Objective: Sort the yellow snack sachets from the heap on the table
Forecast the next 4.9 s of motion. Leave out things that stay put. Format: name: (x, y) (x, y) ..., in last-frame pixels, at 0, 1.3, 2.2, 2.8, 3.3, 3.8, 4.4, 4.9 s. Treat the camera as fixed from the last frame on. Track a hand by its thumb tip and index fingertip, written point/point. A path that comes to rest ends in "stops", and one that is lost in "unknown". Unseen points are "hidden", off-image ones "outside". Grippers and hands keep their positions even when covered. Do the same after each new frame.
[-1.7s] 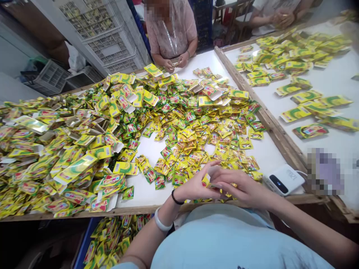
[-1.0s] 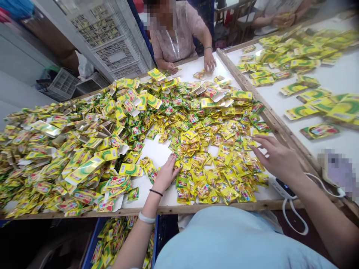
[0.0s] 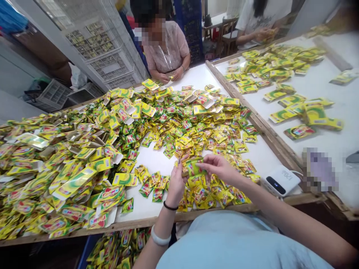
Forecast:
small stack of snack sachets: (192, 167) (248, 146) (218, 170) hidden hidden hidden hidden hidden
yellow-green snack carton: hidden (202, 131) (214, 178) hidden hidden hidden hidden hidden
small stack of snack sachets: hidden hidden hidden hidden hidden (167, 164) (198, 175) (235, 180)
left hand: (182, 163)/(188, 158) (210, 140)/(211, 135) (228, 195)/(220, 183) (183, 174)/(171, 157) (180, 163)/(173, 152) (168, 161)/(172, 155) (184, 175)/(187, 167) (166, 194)/(163, 188)
right hand: (200, 164)/(203, 167) (250, 148)/(249, 142) (223, 169)/(220, 170) unknown

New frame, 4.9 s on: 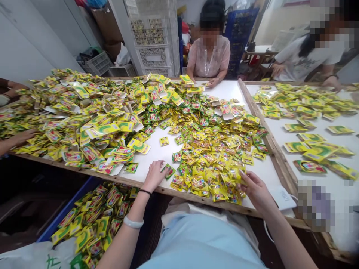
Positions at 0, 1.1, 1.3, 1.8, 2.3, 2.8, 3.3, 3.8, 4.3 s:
small stack of snack sachets: (236, 175) (223, 166) (236, 159) (237, 162) (249, 131) (233, 144) (232, 149) hidden hidden
yellow-green snack carton: hidden (230, 106) (230, 106) (235, 107) (224, 142) (228, 150) (227, 152) (229, 153) (267, 138)
left hand: (170, 168)/(168, 162) (226, 173)/(225, 155) (235, 164)/(239, 146) (225, 111)/(230, 110) (233, 150)/(230, 150) (234, 163)/(234, 159) (233, 163)/(235, 163) (233, 169)/(237, 156) (237, 137)/(240, 127)
right hand: (241, 174)/(242, 175) (224, 169)/(222, 166) (235, 161)/(234, 166) (239, 169)/(236, 168) (246, 134)/(248, 132) (235, 149)/(229, 149) (237, 153)/(233, 152) (234, 157)/(231, 159) (276, 145)/(272, 145)

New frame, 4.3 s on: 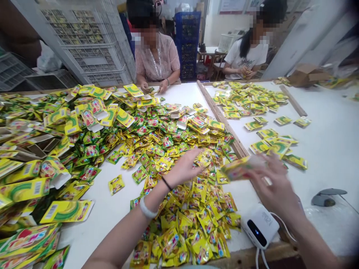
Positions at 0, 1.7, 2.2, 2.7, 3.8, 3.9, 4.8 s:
small stack of snack sachets: (203, 158) hidden (174, 209) (185, 223) (210, 230) (210, 229) (206, 268)
bunch of empty yellow-green cartons: hidden outside outside (87, 184) (117, 184) (119, 187) (116, 187)
yellow-green snack carton: hidden hidden hidden hidden (143, 224) (150, 216) (196, 267)
left hand: (206, 168)/(207, 151) outside outside (14, 202)/(31, 190) (135, 226)/(151, 209) (147, 223)/(158, 207) outside

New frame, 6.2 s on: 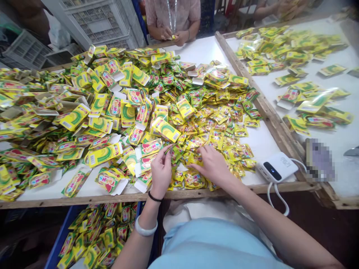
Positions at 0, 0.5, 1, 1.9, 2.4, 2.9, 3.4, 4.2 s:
small stack of snack sachets: (182, 153) (193, 155) (196, 163) (194, 170) (230, 146) (206, 182) hidden hidden
yellow-green snack carton: (147, 162) (147, 162) (147, 162) (179, 163) (188, 173) (199, 185) (247, 139) hidden
left hand: (172, 153)/(172, 146) (184, 155)/(189, 151) (195, 163)/(196, 155) (171, 164)/(172, 164) (202, 172)/(202, 167) (219, 201)/(216, 181) (195, 171)/(189, 150) (185, 160)/(180, 149)
right hand: (193, 162)/(199, 156) (202, 151)/(208, 155) (200, 160)/(202, 158) (201, 178)/(195, 167) (224, 158)/(225, 147) (215, 188)/(203, 183) (255, 151)/(252, 145) (199, 156)/(203, 155)

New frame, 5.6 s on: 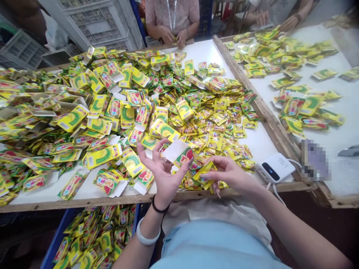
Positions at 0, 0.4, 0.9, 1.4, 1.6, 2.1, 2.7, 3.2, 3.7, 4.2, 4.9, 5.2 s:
small stack of snack sachets: (205, 174) (223, 149) (207, 174) (210, 174) (208, 174) hidden hidden hidden hidden hidden hidden hidden
yellow-green snack carton: (181, 155) (188, 162) (198, 177) (201, 174) (201, 178) (203, 178) hidden hidden hidden hidden hidden hidden
small stack of snack sachets: hidden hidden hidden hidden hidden hidden hidden (196, 158) (201, 157) (212, 158) (208, 141) (201, 163)
yellow-green snack carton: (165, 131) (165, 131) (165, 131) (165, 131) (165, 131) (165, 131) (165, 131) (165, 131) (165, 131) (167, 126) (193, 161) (194, 173)
left hand: (189, 161)/(146, 142) (201, 168)/(200, 159) (211, 184)/(212, 168) (213, 189)/(211, 165) (214, 194)/(216, 172) (217, 192)/(209, 157) (166, 153)/(168, 141) (179, 153)/(168, 138) (200, 159)/(192, 144) (177, 128)/(159, 112) (209, 175)/(203, 170) (209, 185)/(206, 170)
right hand: (205, 178)/(201, 171) (219, 156)/(217, 150) (212, 173)/(203, 176) (215, 173)/(209, 176) (216, 176)/(209, 172) (212, 185)/(205, 186) (221, 166)/(225, 160) (222, 154)/(221, 158) (206, 157)/(199, 150) (211, 160)/(213, 160) (205, 146)/(205, 142) (209, 168)/(202, 171)

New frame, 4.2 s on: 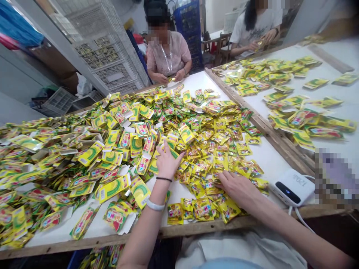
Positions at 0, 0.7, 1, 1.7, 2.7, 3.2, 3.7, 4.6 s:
small stack of snack sachets: (220, 182) (207, 169) (207, 191) hidden hidden hidden hidden hidden
yellow-green snack carton: (171, 152) (198, 189) (202, 202) (269, 131) hidden hidden hidden hidden
small stack of snack sachets: hidden hidden hidden hidden (194, 171) (198, 180) (196, 175) (196, 196)
yellow-green snack carton: (157, 205) (157, 205) (157, 205) (157, 205) (157, 205) (157, 205) (157, 205) (178, 196)
left hand: (181, 153)/(163, 141) (215, 204)/(210, 198) (218, 216)/(214, 197) (193, 185)/(194, 174) (178, 171)/(179, 166) (194, 185)/(194, 183) (187, 179)/(189, 185) (184, 204)/(176, 185)
right hand: (219, 184)/(222, 184) (205, 175)/(205, 170) (215, 195)/(208, 199) (260, 155)/(262, 139) (216, 178)/(218, 178) (206, 183)/(208, 186) (206, 178)/(206, 181) (201, 201)/(194, 195)

